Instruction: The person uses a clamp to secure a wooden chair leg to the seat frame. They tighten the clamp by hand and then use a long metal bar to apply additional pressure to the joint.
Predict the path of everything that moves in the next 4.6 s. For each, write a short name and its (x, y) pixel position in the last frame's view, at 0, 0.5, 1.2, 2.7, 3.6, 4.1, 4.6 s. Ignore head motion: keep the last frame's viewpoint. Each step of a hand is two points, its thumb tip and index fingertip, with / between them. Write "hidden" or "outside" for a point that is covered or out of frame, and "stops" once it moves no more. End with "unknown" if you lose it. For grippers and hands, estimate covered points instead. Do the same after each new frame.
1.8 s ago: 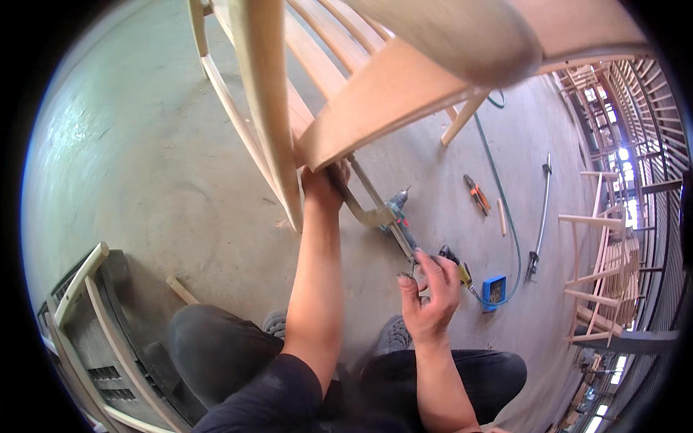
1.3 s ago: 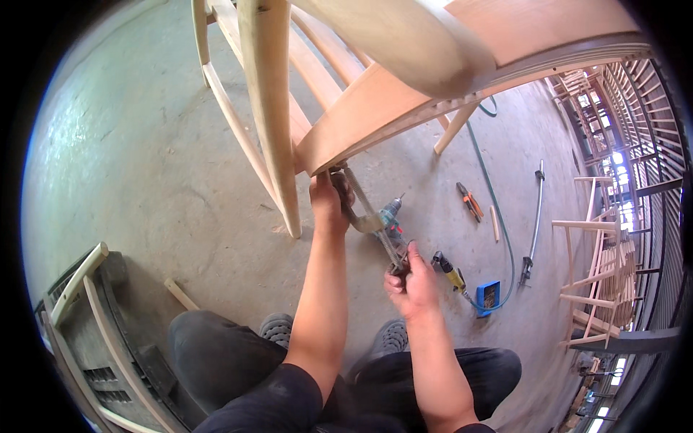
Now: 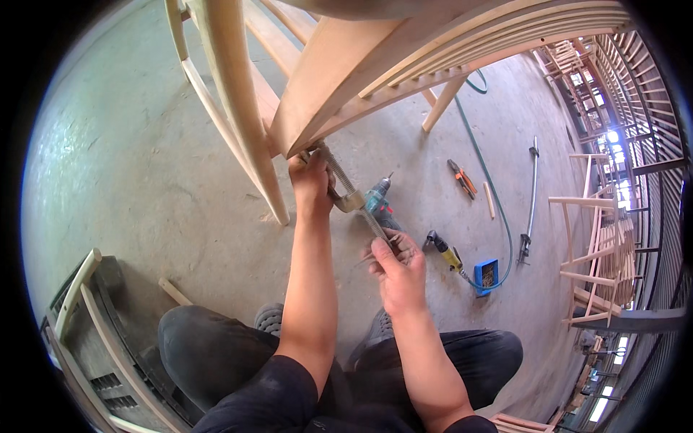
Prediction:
olive metal C-clamp: (339, 199) (338, 199) (341, 196) (362, 193) (367, 201) (364, 201) (361, 204)
left hand: (323, 148)/(319, 143) (322, 141)/(320, 142) (305, 134)/(318, 147) (322, 140)/(336, 148) (337, 150)/(341, 150) (331, 146)/(330, 142) (325, 150)/(332, 157)
right hand: (380, 240)/(378, 234) (376, 249)/(385, 231) (407, 228)/(398, 219) (395, 240)/(415, 219) (380, 274)/(404, 247) (421, 245)/(413, 233) (404, 239)/(416, 228)

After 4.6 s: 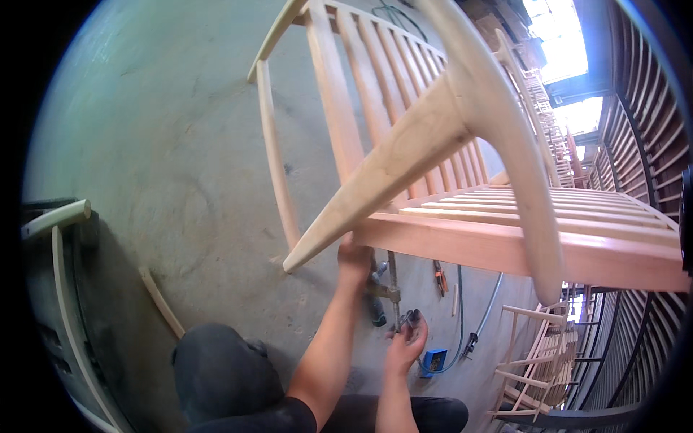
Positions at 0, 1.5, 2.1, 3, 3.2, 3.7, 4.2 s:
olive metal C-clamp: (380, 287) (373, 278) (375, 277) (374, 279) (373, 282) (373, 279) (372, 276)
right hand: (404, 324)/(413, 317) (399, 321)/(373, 327) (371, 330)/(378, 321) (401, 321)/(408, 317) (390, 346)/(393, 334) (387, 340)/(380, 332) (393, 317)/(386, 314)

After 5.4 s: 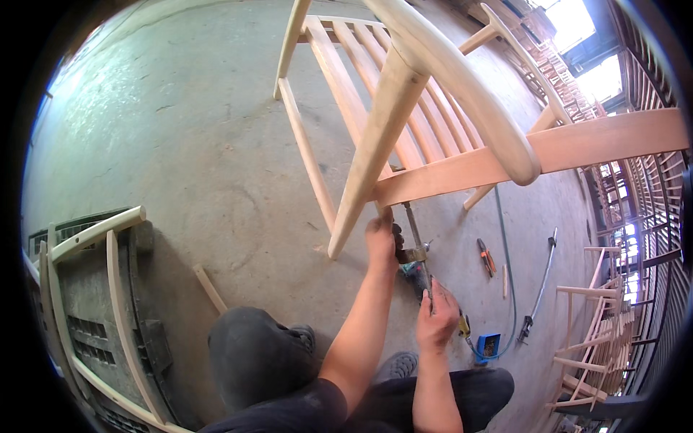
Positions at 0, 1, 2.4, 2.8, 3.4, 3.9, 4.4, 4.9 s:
olive metal C-clamp: (403, 247) (404, 244) (350, 268) (332, 291) (352, 302) stops
long metal pipe clamp: (544, 285) (544, 285) (544, 285) (544, 285) (544, 285) (543, 295) (525, 325) (520, 330)
left hand: (388, 207)/(391, 222) (389, 203)/(392, 223) (360, 268)/(356, 272) (339, 300)/(327, 296) (433, 361)/(440, 344) (428, 363)/(433, 346) stops
right hand: (427, 295)/(435, 282) (413, 275)/(426, 277) (420, 298)/(424, 290) (476, 349)/(473, 355) (504, 352)/(507, 348) (508, 343)/(512, 338) (493, 378)/(493, 380) (489, 366)/(484, 372)

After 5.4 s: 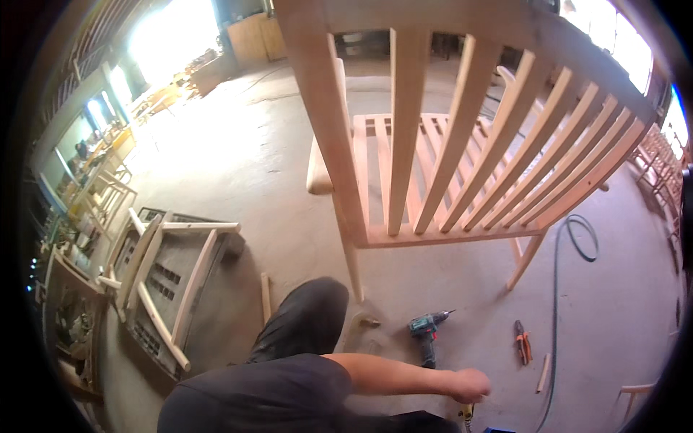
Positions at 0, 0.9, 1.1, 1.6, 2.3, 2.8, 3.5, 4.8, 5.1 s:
long metal pipe clamp: (546, 386) (459, 127) (354, 192) (357, 231) (344, 224) (332, 218) (346, 204) (327, 106) (334, 143)
left hand: (475, 404)/(478, 399) (244, 133)/(289, 145) (243, 131)/(257, 138) (315, 185)/(316, 192) (330, 175)/(330, 183) (321, 167)/(327, 179) (339, 166)/(343, 174) (321, 116)/(333, 124) (327, 113)/(336, 123)
right hand: outside outside/(440, 428) outside/(417, 432) (349, 394)/(388, 380) (355, 322)/(369, 314) (350, 309)/(354, 313) (337, 282)/(374, 272) (327, 282)/(358, 276) (324, 277)/(354, 271)

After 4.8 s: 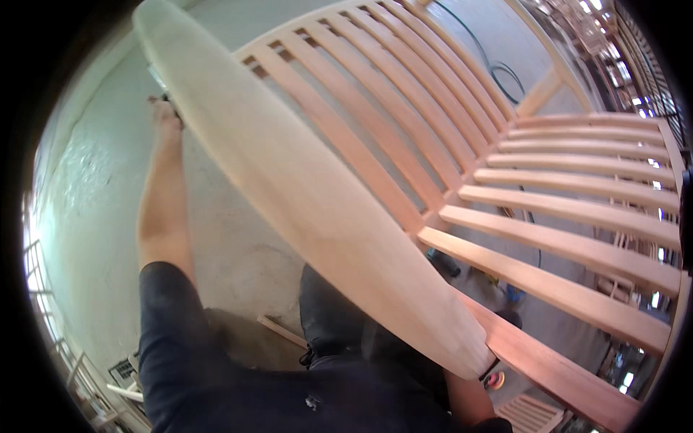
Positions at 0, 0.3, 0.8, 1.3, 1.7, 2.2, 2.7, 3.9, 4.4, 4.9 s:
long metal pipe clamp: (160, 82) (207, 130) (297, 213) (302, 217) (326, 236) (320, 232) (324, 245) (311, 227) (316, 235) (311, 215)
left hand: (156, 97)/(176, 92) (163, 90)/(182, 89) (205, 104)/(209, 98) (316, 208)/(323, 216) (309, 197)/(318, 208) (305, 194)/(321, 202) (310, 199)/(323, 192) (323, 200)/(332, 194) (307, 204)/(324, 212) (313, 205)/(324, 213)
right hand: (403, 333)/(414, 300) (393, 330)/(407, 298) (391, 306)/(402, 282) (389, 309)/(413, 279) (412, 315)/(445, 293) (418, 309)/(414, 304) (452, 311)/(454, 306) (441, 278)/(440, 277) (427, 331)/(422, 334) (444, 273)/(441, 277)

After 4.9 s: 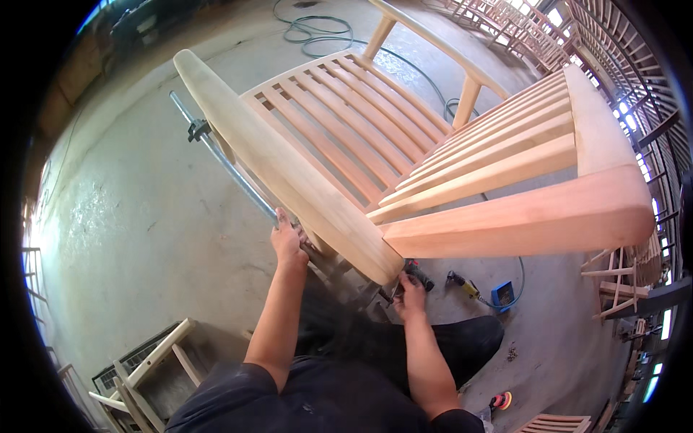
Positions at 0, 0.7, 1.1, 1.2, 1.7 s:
long metal pipe clamp: (278, 220) (276, 225) (275, 226) (275, 225) (280, 236)
left hand: (278, 208)/(288, 218) (338, 248)/(291, 220) (334, 247)/(301, 229) (337, 249)/(300, 227) (356, 256)/(307, 222)
right hand: (404, 273)/(403, 278) (382, 302)/(389, 294) (389, 294)/(381, 312) (389, 297)/(380, 313) (371, 313)/(380, 306)

